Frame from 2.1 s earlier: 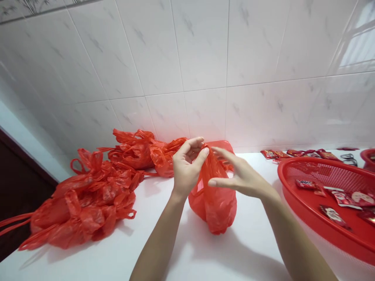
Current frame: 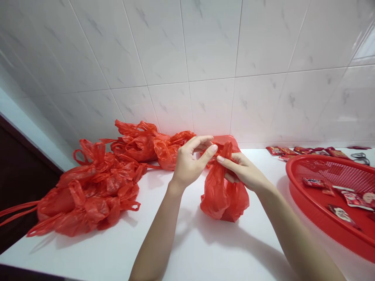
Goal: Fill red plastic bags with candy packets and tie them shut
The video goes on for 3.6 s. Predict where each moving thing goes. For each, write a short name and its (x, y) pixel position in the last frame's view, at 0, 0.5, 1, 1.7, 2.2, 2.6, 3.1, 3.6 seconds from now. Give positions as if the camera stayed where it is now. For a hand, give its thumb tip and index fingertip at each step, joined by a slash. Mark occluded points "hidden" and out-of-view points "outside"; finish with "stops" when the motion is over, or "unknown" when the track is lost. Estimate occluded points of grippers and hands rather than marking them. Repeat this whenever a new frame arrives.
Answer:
filled red plastic bag: (224, 192) (224, 190) (224, 189) (226, 188) (224, 183) (220, 179) (210, 176) (213, 184)
left hand: (217, 148)/(216, 142) (228, 173)/(237, 172) (224, 159)/(225, 163) (225, 148)/(229, 164) (225, 149)/(227, 154) (218, 145)/(211, 153) (198, 142)/(192, 149) (214, 144)/(210, 150)
right hand: (216, 157)/(230, 172) (224, 149)/(220, 164) (226, 148)/(221, 159) (227, 150)/(224, 162) (228, 151)/(215, 143) (233, 151)/(228, 156) (227, 175)/(240, 189) (226, 156)/(229, 168)

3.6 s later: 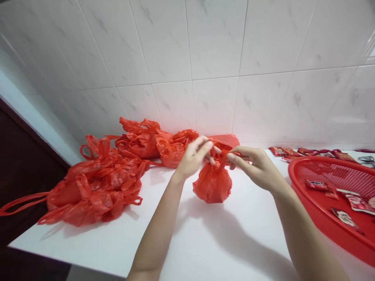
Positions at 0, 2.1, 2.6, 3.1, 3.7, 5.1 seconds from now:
filled red plastic bag: (213, 182) hidden hidden (71, 190) stops

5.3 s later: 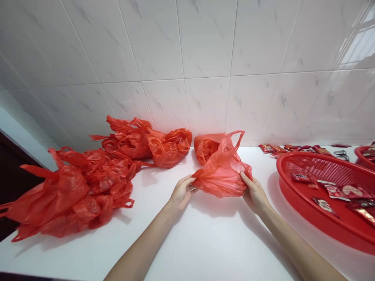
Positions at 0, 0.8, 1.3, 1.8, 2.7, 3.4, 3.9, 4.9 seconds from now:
thin red plastic bag: (221, 173) (213, 183) (215, 183) (211, 188) (214, 186) (210, 189) (209, 196) (212, 202)
left hand: (198, 178)/(197, 177) (217, 197)/(222, 197) (200, 194)/(200, 208) (200, 197)/(199, 208) (205, 193)/(209, 195) (219, 204)/(226, 205) (199, 190)/(200, 198) (202, 223)/(205, 198)
right hand: (240, 172)/(234, 171) (231, 194)/(232, 203) (242, 175)/(244, 175) (217, 208)/(207, 208) (237, 190)/(229, 179) (230, 197)/(221, 183) (229, 196)/(231, 203) (225, 202)/(226, 195)

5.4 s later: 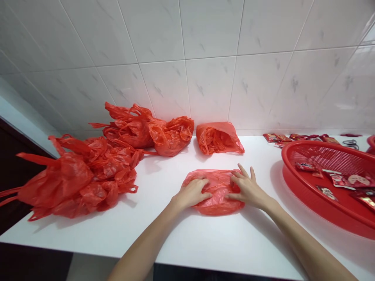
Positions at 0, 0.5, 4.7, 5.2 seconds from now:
thin red plastic bag: (216, 192) (217, 190) (227, 189) (226, 188)
left hand: (211, 193)/(210, 189) (201, 197)/(208, 183) (223, 206)/(225, 209) (221, 202)/(224, 205)
right hand: (226, 194)/(230, 188) (237, 200)/(230, 180) unknown

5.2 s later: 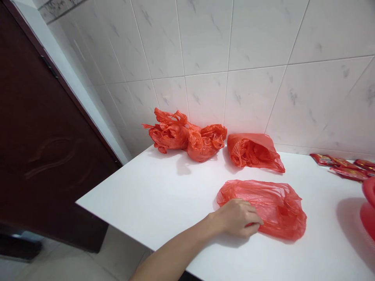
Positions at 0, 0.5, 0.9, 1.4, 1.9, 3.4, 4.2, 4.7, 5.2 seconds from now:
thin red plastic bag: (264, 208) (264, 206) (254, 203) (245, 193) (245, 190) (260, 188) (254, 188) (253, 188) (258, 191)
handful of dark red candy packets: hidden (356, 190) (269, 187) (254, 191) (249, 191) (270, 191) stops
pink and white candy packet: hidden hidden hidden hidden hidden (239, 181) (245, 189) stops
left hand: (257, 224)/(260, 228) (245, 204)/(251, 207) (226, 181)/(232, 178) (225, 189)/(227, 179) (220, 189)/(227, 174) (245, 185)/(237, 175) (233, 186)/(236, 174) (226, 185)/(231, 175) (228, 184)/(227, 177)

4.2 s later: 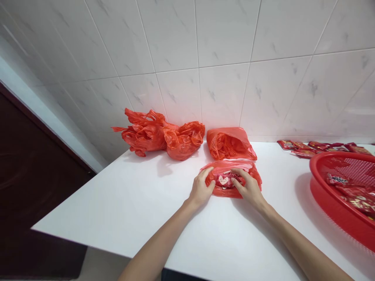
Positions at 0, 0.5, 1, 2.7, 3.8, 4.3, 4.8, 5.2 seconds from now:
thin red plastic bag: (231, 179) (231, 179) (234, 181) (239, 180) (246, 185) (238, 172) (252, 192) (253, 202)
left hand: (212, 180)/(215, 168) (206, 180)/(211, 170) (208, 179)/(208, 172) (215, 166)/(214, 172) (252, 135)/(246, 125) (234, 140)/(233, 122) (233, 150)/(229, 156) (263, 147)/(262, 148)
right hand: (232, 177)/(229, 172) (246, 180)/(242, 173) (256, 165)/(252, 162) (246, 146)/(242, 144) (251, 141)/(245, 130) (263, 127)/(256, 144) (248, 141)/(253, 151) (240, 176)/(261, 170)

